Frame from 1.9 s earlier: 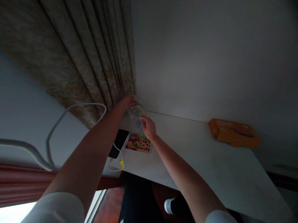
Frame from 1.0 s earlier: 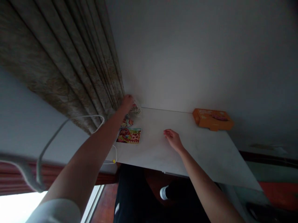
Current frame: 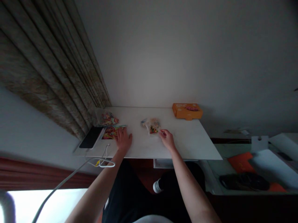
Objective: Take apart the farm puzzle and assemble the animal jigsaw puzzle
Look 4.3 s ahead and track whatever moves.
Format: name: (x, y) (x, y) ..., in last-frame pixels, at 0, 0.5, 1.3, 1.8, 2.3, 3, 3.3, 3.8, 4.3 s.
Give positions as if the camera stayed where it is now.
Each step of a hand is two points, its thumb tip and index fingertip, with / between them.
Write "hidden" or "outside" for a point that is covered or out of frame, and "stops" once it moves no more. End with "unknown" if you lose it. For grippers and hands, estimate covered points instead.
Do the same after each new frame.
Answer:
puzzle reference picture card: (114, 133) (117, 130) (128, 136) (130, 136) (124, 136) (117, 135) stops
left hand: (130, 134)/(126, 128) (121, 131)/(123, 128) (114, 139)/(115, 135) (135, 129)/(133, 125) unknown
right hand: (159, 132)/(159, 132) (159, 133)/(162, 136) (139, 142)/(138, 140) (143, 139)/(142, 140) (139, 142)/(138, 143) (138, 142)/(137, 144) (146, 140)/(146, 143) (166, 130)/(165, 132) (166, 130)/(166, 132)

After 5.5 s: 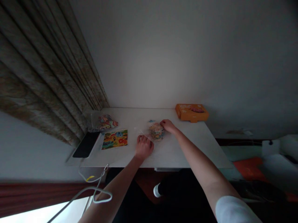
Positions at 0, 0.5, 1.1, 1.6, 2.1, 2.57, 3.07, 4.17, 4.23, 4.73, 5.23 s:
clear plastic bag for the animal puzzle: (155, 130) (159, 132) (158, 134) (161, 137) (164, 135) (167, 134) (168, 136) (171, 136) (172, 137) (189, 131) (171, 136)
pile of colorful animal jigsaw pieces: (156, 131) (159, 133) (157, 135) (157, 137) (158, 135) (157, 136) hidden (147, 139) (147, 139) (146, 140) (151, 143)
left hand: (151, 143)/(152, 138) (153, 142)/(151, 133) (154, 140)/(149, 129) (157, 145)/(158, 134) (167, 142)/(169, 133) (165, 143)/(170, 140) unknown
right hand: (161, 123)/(160, 126) (173, 119)/(170, 121) (171, 118)/(169, 118) (173, 130)/(174, 134) (176, 130)/(175, 133) (178, 129)/(176, 132) (178, 129)/(176, 132) (183, 130)/(179, 131) (184, 130)/(180, 131) (203, 123)/(199, 125) (183, 135)/(180, 137)

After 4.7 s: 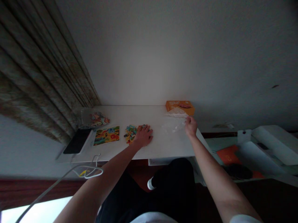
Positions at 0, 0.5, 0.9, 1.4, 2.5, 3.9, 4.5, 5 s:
clear plastic bag for the animal puzzle: (176, 125) (159, 130) (134, 115) hidden (95, 103) stops
pile of colorful animal jigsaw pieces: (136, 133) (138, 135) (138, 135) (138, 135) (140, 134) (146, 133) (148, 130) (145, 129)
left hand: (152, 136)/(152, 132) (154, 131)/(157, 130) (132, 118)/(135, 115) unknown
right hand: (188, 117)/(185, 119) (171, 128)/(168, 131) (164, 134)/(162, 135) (164, 133)/(163, 135) (164, 133)/(163, 135) (154, 132)/(151, 129) (154, 132)/(154, 127) (155, 134)/(152, 129)

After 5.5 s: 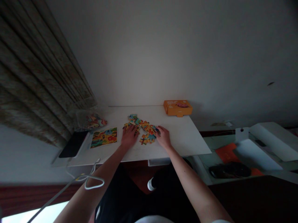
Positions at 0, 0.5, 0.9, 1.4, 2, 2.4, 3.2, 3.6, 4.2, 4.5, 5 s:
pile of colorful animal jigsaw pieces: (143, 130) (143, 130) (141, 129) (144, 129) (144, 130) (145, 129) (144, 127) (143, 125) stops
left hand: (137, 132)/(137, 127) (141, 134)/(144, 129) (153, 138)/(154, 132) (148, 133)/(149, 127) (143, 131)/(144, 126) (140, 129)/(144, 127) (139, 134)/(139, 129) (139, 134)/(140, 132) (138, 133)/(138, 127) (137, 131)/(135, 126) (133, 127)/(134, 123)
right hand: (157, 132)/(154, 128) (153, 133)/(153, 130) (158, 130)/(157, 127) (158, 130)/(156, 128) (157, 131)/(156, 128) (153, 132)/(153, 129) (153, 132)/(151, 127) (149, 124)/(149, 119) (152, 123)/(151, 120) (149, 125)/(149, 121) (148, 126)/(149, 123)

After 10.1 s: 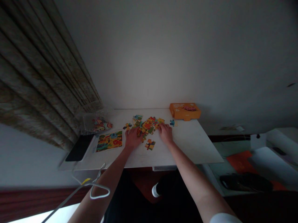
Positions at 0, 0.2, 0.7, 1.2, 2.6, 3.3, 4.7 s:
orange and yellow jigsaw piece: (150, 144) (150, 144) (150, 144) (150, 140) (139, 137) (140, 137) (143, 138)
multicolored jigsaw piece: (159, 127) (160, 127) (161, 131) (161, 136) hidden hidden hidden
left hand: (142, 134)/(140, 128) (142, 133)/(140, 128) (145, 136)/(144, 131) (158, 140)/(157, 136) (147, 139)/(148, 134) (146, 139)/(145, 134) (125, 124)/(124, 122)
right hand: (159, 127)/(158, 125) (160, 126)/(159, 125) (161, 131)/(161, 130) (158, 136)/(158, 134) (158, 127)/(160, 123) (156, 139)/(156, 136) (160, 133)/(161, 131)

